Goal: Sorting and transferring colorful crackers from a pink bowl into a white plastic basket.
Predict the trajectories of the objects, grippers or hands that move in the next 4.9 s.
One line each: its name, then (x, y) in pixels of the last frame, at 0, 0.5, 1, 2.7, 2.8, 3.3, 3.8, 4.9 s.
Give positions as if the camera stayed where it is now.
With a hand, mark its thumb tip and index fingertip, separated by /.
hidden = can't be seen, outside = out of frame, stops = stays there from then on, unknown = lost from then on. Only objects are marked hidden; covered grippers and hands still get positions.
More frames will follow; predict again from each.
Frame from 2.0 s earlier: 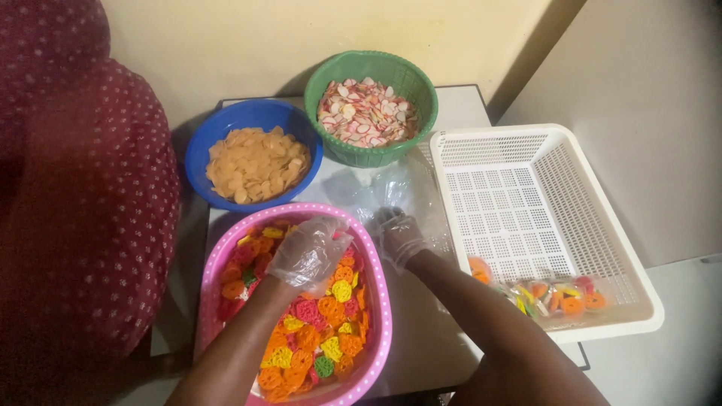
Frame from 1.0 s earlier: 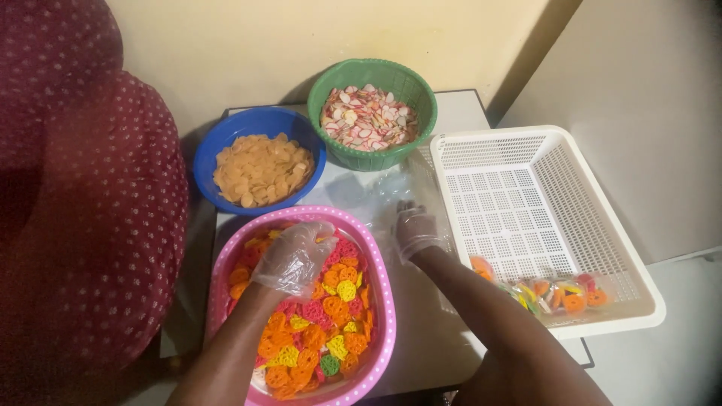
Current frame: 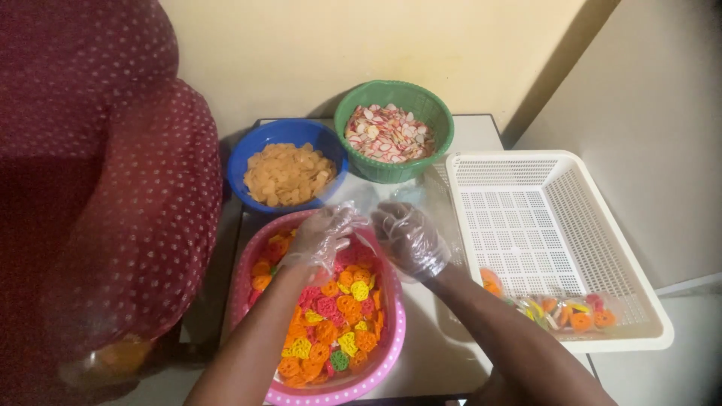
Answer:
small clear plastic bag: (363, 228) (347, 257) (345, 257) (346, 252) (346, 251) (341, 223) (339, 226) (340, 238)
left hand: (346, 214)/(343, 211) (341, 250)/(341, 243) (324, 253)/(322, 250) (321, 257)/(325, 245) (321, 257)/(327, 246) (316, 222)/(309, 218) (308, 221)/(304, 222) (328, 220)/(322, 224)
right hand: (375, 229)/(379, 229) (358, 238)/(369, 206) (350, 242)/(349, 231) (350, 262)/(364, 231) (349, 259)/(361, 241) (364, 254)/(350, 241) (366, 226)/(363, 230) (368, 237)/(368, 213)

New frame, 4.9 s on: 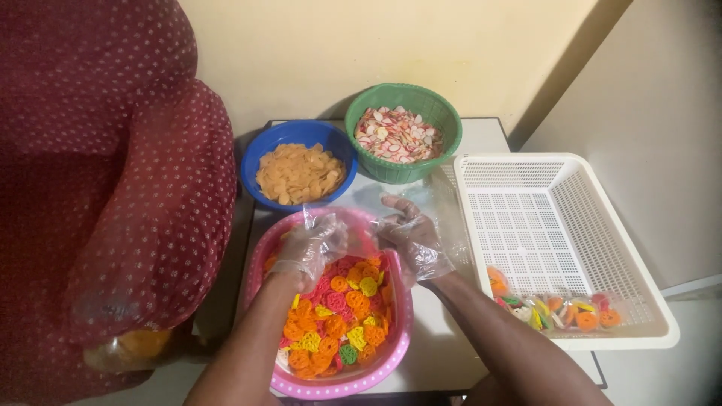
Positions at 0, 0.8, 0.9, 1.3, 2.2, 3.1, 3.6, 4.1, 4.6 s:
small clear plastic bag: (352, 232) (352, 230) (352, 237) (349, 236) (346, 241) (320, 233) (315, 236) (315, 236) (327, 236)
yellow lattice cracker: (368, 286) (368, 286) (368, 286) (368, 286) (368, 286) (368, 286) (366, 268) (364, 247) (362, 226)
left hand: (340, 215)/(333, 219) (321, 205)/(326, 220) (323, 251)/(333, 231) (347, 218)/(339, 217) (332, 212)/(331, 214) (291, 207)/(293, 210) (291, 207)/(294, 216) (292, 207)/(293, 214) (296, 211)/(295, 213)
right hand: (380, 231)/(379, 207) (383, 223)/(374, 208) (372, 246)/(365, 229) (360, 243)/(356, 236) (348, 236)/(346, 235) (361, 264)/(359, 257) (368, 301)/(371, 289) (365, 289)/(374, 283) (359, 223)/(368, 234)

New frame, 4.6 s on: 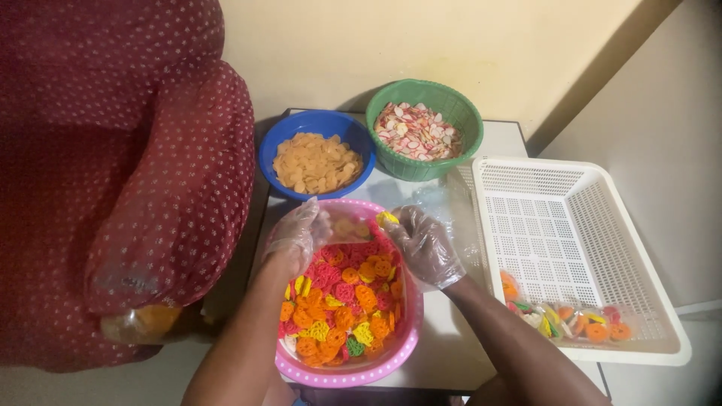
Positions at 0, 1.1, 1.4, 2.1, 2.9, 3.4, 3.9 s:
small clear plastic bag: (345, 227) (358, 237) (357, 238) (342, 227) (339, 228) (341, 228) (346, 230)
yellow lattice cracker: (387, 219) (349, 241) (347, 243) (324, 231) stops
left hand: (317, 200)/(315, 202) (344, 212)/(343, 216) (341, 211)/(344, 219) (318, 206)/(321, 209) (323, 204)/(311, 208) stops
right hand: (382, 216)/(388, 228) (377, 238)/(378, 242) (376, 239)/(379, 243) (382, 227)/(391, 234) (386, 242)/(382, 249) (378, 244)/(376, 238) (381, 235)/(377, 226)

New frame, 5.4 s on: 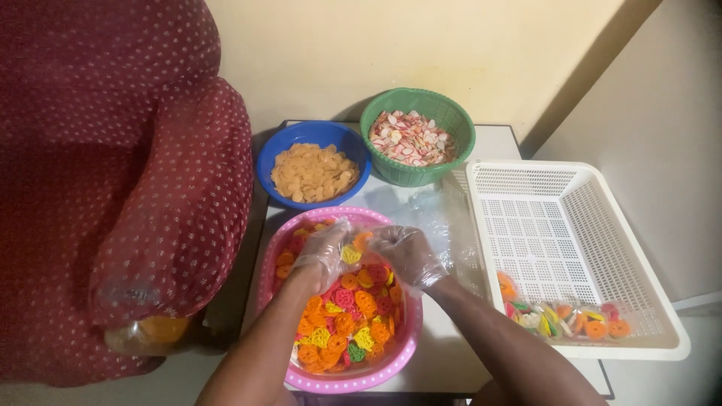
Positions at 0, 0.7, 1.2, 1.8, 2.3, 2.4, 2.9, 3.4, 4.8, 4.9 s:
small clear plastic bag: (357, 246) (355, 245) (352, 248) (344, 237) (339, 239) (338, 239) (337, 237) (344, 238) (360, 250) (362, 251)
yellow lattice cracker: (351, 254) (346, 252) (346, 257) (332, 244) (326, 246) (326, 244) (325, 244) (327, 245) (352, 259) (353, 260)
orange wheel cracker: (362, 240) (352, 237) (345, 239) (327, 238) (322, 240) (321, 238) (322, 238) (322, 238) (350, 253) (351, 255)
pink-red cracker: hidden hidden hidden hidden hidden hidden hidden (381, 238) (364, 240) (367, 239)
left hand: (353, 224)/(352, 226) (345, 217)/(348, 230) (342, 210)/(347, 220) (338, 217)/(333, 221) (330, 214)/(325, 223) (329, 215)/(324, 224) (323, 217)/(319, 226) (319, 218)/(319, 223) (357, 225)/(353, 225) (361, 227)/(355, 227)
right hand: (369, 246)/(367, 248) (366, 253)/(358, 246) (368, 263)/(347, 242) (388, 217)/(382, 224) (372, 287)/(371, 274) (370, 289)/(376, 275) (370, 271)/(372, 264) (374, 248)/(375, 243) (376, 249)/(368, 255) (371, 249)/(364, 255)

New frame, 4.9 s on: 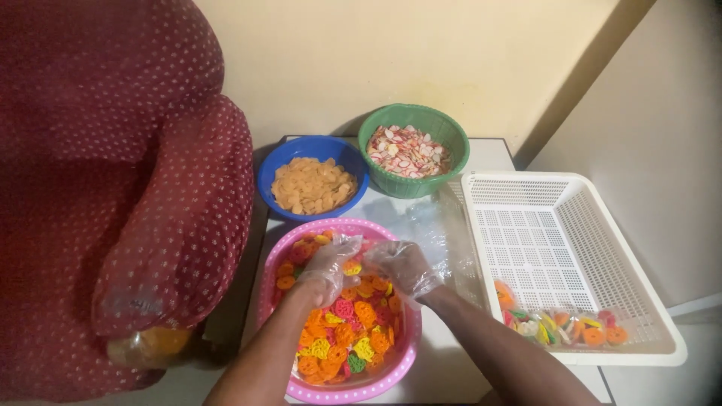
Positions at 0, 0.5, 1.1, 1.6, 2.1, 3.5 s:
small clear plastic bag: (361, 259) (359, 262) (357, 262) (356, 255) (338, 250) (328, 246)
yellow lattice cracker: (352, 270) (353, 270) (352, 271) (345, 266) (326, 256) (321, 252)
orange wheel cracker: (350, 264) (352, 264) (351, 264) (343, 260) (324, 250) (317, 246)
pink-red cracker: (365, 248) (359, 256) (350, 257) (343, 254) (322, 243) (318, 239)
left hand: (360, 237)/(354, 237) (363, 237)/(359, 236) (355, 224)/(347, 233) (349, 227)/(342, 230) (316, 208)/(327, 239) (303, 211)/(306, 234)
right hand: (369, 257)/(363, 263) (367, 251)/(362, 264) (355, 262)/(361, 262) (364, 260)/(369, 264) (385, 238)/(379, 238) (353, 296)/(355, 291)

